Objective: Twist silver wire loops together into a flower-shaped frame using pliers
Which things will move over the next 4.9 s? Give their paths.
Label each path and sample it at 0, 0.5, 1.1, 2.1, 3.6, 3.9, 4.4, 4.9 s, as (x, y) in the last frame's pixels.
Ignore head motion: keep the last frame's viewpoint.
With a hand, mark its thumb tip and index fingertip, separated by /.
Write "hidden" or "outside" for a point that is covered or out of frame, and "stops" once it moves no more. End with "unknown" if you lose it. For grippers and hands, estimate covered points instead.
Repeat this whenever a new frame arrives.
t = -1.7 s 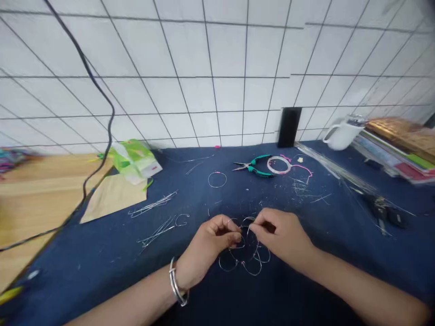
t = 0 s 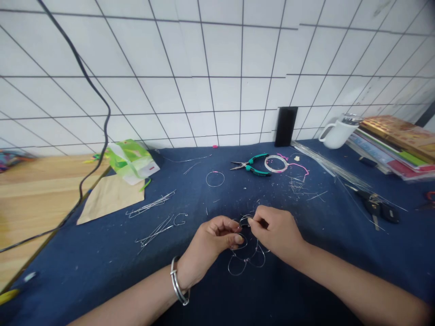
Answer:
left hand: (242, 238)/(239, 229) (242, 237)/(236, 232) (242, 234)/(239, 227) (239, 230)/(240, 227) (239, 231)/(240, 227) (240, 232)/(238, 226) (243, 238)/(239, 227) (247, 244)/(242, 229)
right hand: (255, 220)/(263, 228) (251, 220)/(260, 230) (253, 222)/(262, 232) (251, 221)/(256, 229) (253, 223)/(244, 224) (254, 225)/(252, 226) (257, 229)/(254, 235) (249, 233)/(249, 237)

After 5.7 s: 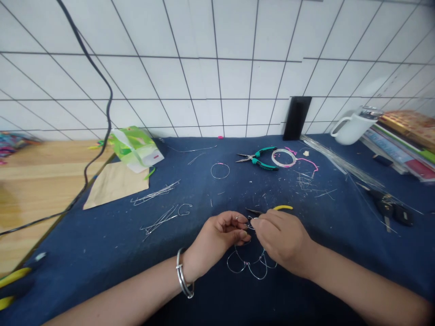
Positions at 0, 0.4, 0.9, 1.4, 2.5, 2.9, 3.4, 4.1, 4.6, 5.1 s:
silver wire flower frame: (251, 248) (249, 247) (248, 246) (241, 244) (230, 220) (233, 219) (229, 217) (231, 221) (227, 223) (228, 223)
yellow-handled pliers: (270, 211) (270, 211) (270, 211) (270, 211) (268, 221) (273, 217) (270, 229) (261, 207) stops
left hand: (250, 233)/(247, 224) (249, 231)/(247, 225) (248, 230)/(245, 226) (244, 226)/(244, 224) (229, 204)/(228, 204) (229, 205)/(228, 204) (227, 203)/(228, 202) (231, 208)/(229, 205) (229, 206)/(226, 204) (229, 204)/(229, 203)
right hand: (261, 227)/(257, 234) (260, 226)/(252, 229) (259, 228)/(251, 230) (255, 252)/(253, 252) (275, 238)/(268, 214) (282, 223)/(273, 215) (279, 231)/(266, 213) (260, 218)/(257, 207) stops

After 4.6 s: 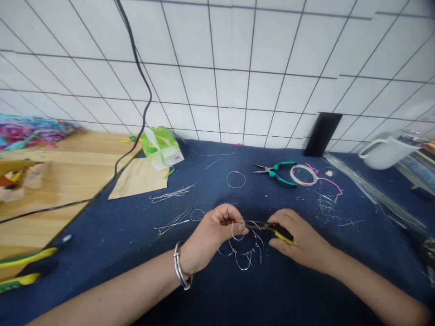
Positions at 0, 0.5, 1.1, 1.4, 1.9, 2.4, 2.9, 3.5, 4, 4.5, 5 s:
silver wire flower frame: (241, 244) (242, 243) (244, 247) (244, 249) (249, 247) (247, 255) (246, 255) (250, 248) (249, 246) (246, 253) (246, 248)
yellow-handled pliers: (275, 229) (277, 230) (277, 231) (278, 232) (275, 232) (274, 238) stops
left hand: (246, 225)/(242, 221) (245, 222)/(245, 221) (249, 231)/(245, 224) (249, 231)/(246, 225) (251, 234)/(246, 227) (249, 240)/(246, 229) (249, 239)/(245, 227) (252, 234)/(245, 227) (252, 229)/(244, 228) (251, 235)/(244, 230) (247, 224)/(246, 229)
right hand: (272, 241)/(269, 226) (274, 243)/(272, 227) (274, 245)/(272, 227) (274, 247)/(272, 229) (272, 245)/(270, 229) (273, 248)/(268, 232) (273, 249)/(268, 235) stops

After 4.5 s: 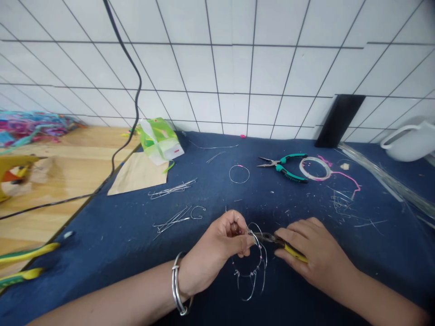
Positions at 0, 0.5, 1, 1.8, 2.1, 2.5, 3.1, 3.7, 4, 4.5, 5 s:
silver wire flower frame: (249, 260) (249, 253) (249, 254) (246, 258) (247, 262) (248, 269) (246, 280) (242, 292) (240, 293) (235, 303) (233, 307)
yellow-handled pliers: (282, 243) (283, 241) (284, 243) (283, 242) (283, 243) (284, 246) (285, 252) (285, 257) (284, 258) (282, 267) (282, 272)
left hand: (255, 239)/(247, 232) (251, 225)/(250, 231) (256, 236)/(253, 227) (255, 238)/(248, 231) (257, 240)/(250, 233) (259, 247)/(249, 232) (260, 259)/(255, 242) (260, 274)/(257, 252) (260, 277)/(257, 254) (258, 297)/(260, 264) (258, 308)/(260, 273)
right hand: (280, 251)/(277, 238) (281, 249)/(278, 236) (281, 250)/(279, 237) (281, 252)/(279, 236) (282, 254)/(279, 237) (281, 258)/(278, 241) (284, 265)/(277, 249) (284, 274)/(280, 258) (282, 274)/(280, 259) (284, 283)/(279, 263) (283, 287)/(280, 269)

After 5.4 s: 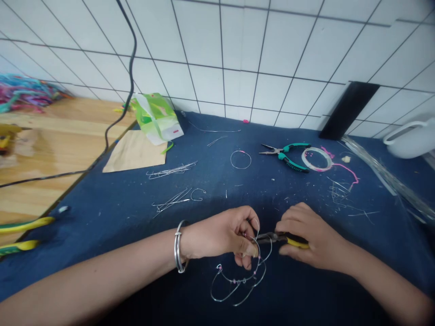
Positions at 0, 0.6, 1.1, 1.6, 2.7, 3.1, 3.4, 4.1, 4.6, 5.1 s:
silver wire flower frame: (241, 268) (246, 239) (250, 249) (253, 249) (261, 249) (268, 265) (272, 272) (264, 261) (261, 257) (264, 257)
yellow-handled pliers: (284, 238) (289, 230) (300, 250) stops
left hand: (260, 255)/(260, 232) (255, 221)/(249, 216) (260, 230)/(248, 224) (266, 238)/(249, 228) (263, 237)/(263, 226) (267, 247)/(256, 239) (267, 255)/(255, 243) (266, 244)/(261, 234) (263, 240)/(261, 233) (263, 239)/(260, 231)
right hand: (282, 253)/(278, 237) (291, 231)/(286, 226) (274, 233)/(275, 239) (276, 231)/(273, 236) (284, 234)/(282, 243) (281, 240)/(278, 249) (279, 240)/(276, 248) (280, 240)/(278, 248) (283, 238)/(280, 247) (286, 235)/(282, 244)

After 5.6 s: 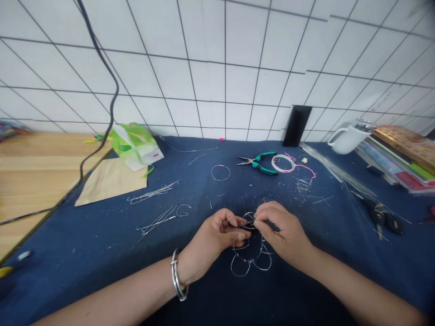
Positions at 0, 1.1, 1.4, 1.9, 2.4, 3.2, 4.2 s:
silver wire flower frame: (249, 244) (254, 240) (254, 241) (253, 239) (253, 238) stops

